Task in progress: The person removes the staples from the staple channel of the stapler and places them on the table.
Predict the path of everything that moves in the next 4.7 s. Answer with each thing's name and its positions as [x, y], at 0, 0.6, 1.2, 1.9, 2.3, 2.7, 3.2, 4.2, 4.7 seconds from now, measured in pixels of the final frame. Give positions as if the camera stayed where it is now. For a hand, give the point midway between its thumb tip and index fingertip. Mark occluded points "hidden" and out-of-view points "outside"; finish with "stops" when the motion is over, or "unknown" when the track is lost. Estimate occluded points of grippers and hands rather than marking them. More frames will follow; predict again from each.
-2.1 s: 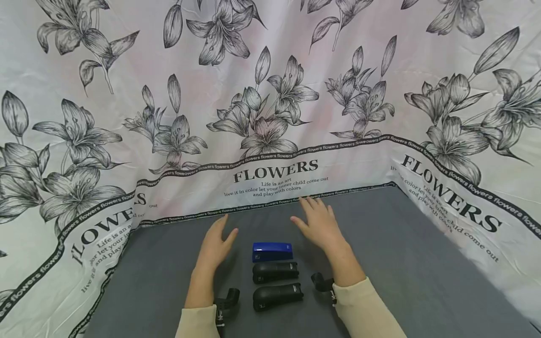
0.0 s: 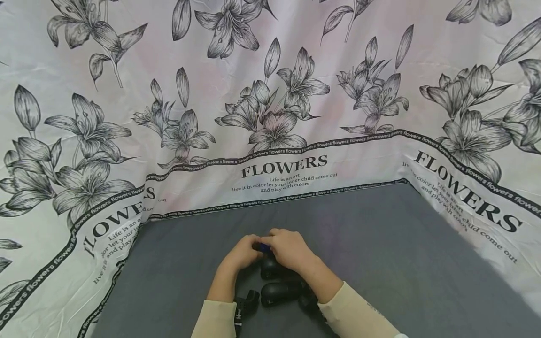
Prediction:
blue stapler: [264, 248] [266, 248] [266, 246] [275, 243] [283, 248] [288, 247] [294, 245] stops
right hand: [269, 241] [270, 242] [272, 242] [278, 236] [286, 228] [299, 222] [321, 222] [329, 229] [311, 225]

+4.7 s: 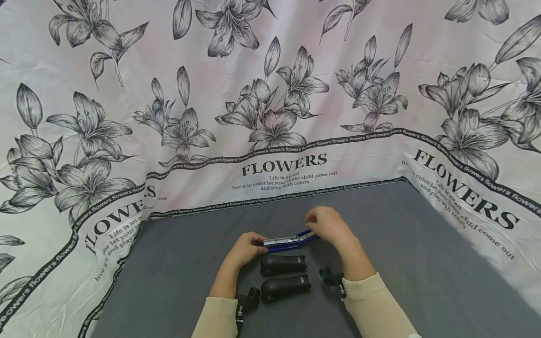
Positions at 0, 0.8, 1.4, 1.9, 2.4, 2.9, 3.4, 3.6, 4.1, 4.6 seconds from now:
blue stapler: [295, 241] [286, 245] [286, 246] [285, 245] [284, 246] [291, 243] [296, 241] stops
silver staple strip: hidden hidden hidden [279, 240] [281, 239] [285, 233] [300, 219] [308, 214] [332, 206] [355, 208]
right hand: [310, 222] [291, 241] [290, 241] [287, 237] [287, 238] [292, 230] [308, 216] [317, 212] [341, 204] [362, 206]

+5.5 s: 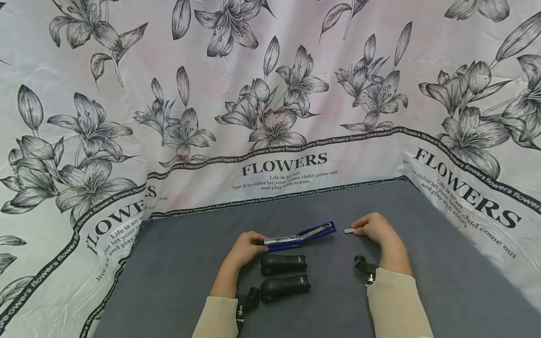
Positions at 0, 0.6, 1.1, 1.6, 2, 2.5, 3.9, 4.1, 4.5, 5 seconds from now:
blue stapler: [298, 240] [297, 239] [297, 239] [295, 241] [279, 246] [276, 247] [291, 242] [294, 241] stops
silver staple strip: hidden hidden hidden hidden [272, 241] [270, 241] [280, 228] [287, 222] [307, 214] [329, 208]
right hand: [357, 228] [349, 216] [315, 210] [288, 223] [282, 241] [279, 241] [287, 225] [295, 219] [315, 211] [338, 206]

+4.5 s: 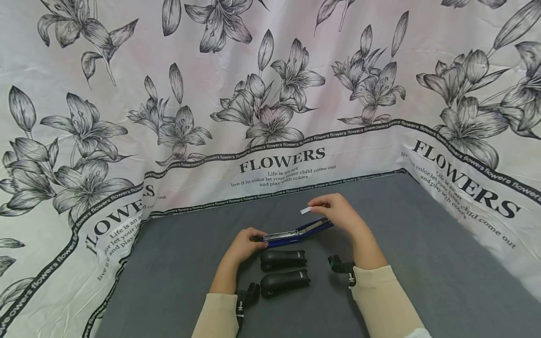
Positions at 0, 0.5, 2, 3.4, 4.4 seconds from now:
silver staple strip: [305, 210] [327, 204] [364, 218] [362, 222] [362, 222]
left hand: [272, 239] [272, 239] [272, 239] [268, 242] [268, 260]
right hand: [314, 207] [336, 201] [372, 215] [347, 201] [296, 217]

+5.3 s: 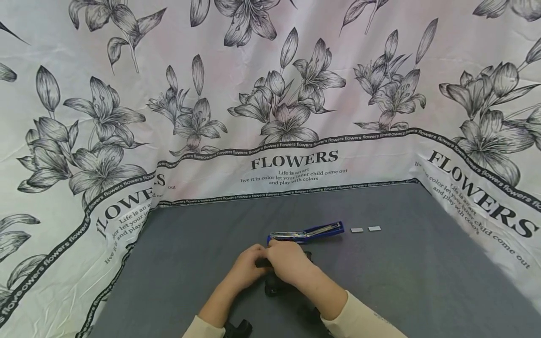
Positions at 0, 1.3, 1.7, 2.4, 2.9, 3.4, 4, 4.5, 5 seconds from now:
black stapler: [270, 263] [296, 259] [303, 259] [305, 258] [304, 258] [301, 260] [293, 263] stops
right hand: [274, 262] [313, 237] [334, 240] [344, 247] [334, 238] [311, 240] [299, 260] [296, 258] [293, 256]

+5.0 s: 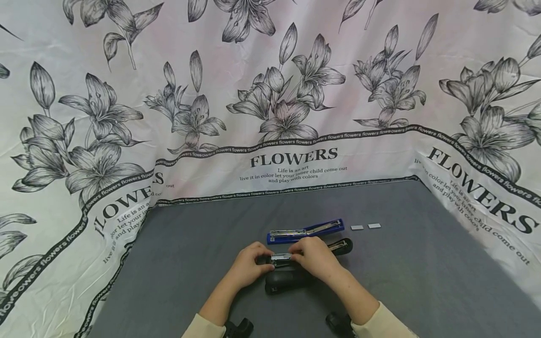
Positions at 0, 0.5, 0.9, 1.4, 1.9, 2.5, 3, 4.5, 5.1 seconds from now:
black stapler: [290, 262] [294, 261] [297, 259] [301, 257] [305, 257] stops
silver staple strip: [287, 256] [289, 255] [292, 251] [304, 245] [323, 236] [344, 230] [361, 234] [363, 253] [363, 253]
right hand: [293, 254] [296, 252] [300, 248] [312, 242] [331, 234] [352, 229] [369, 234] [371, 243] [356, 230]

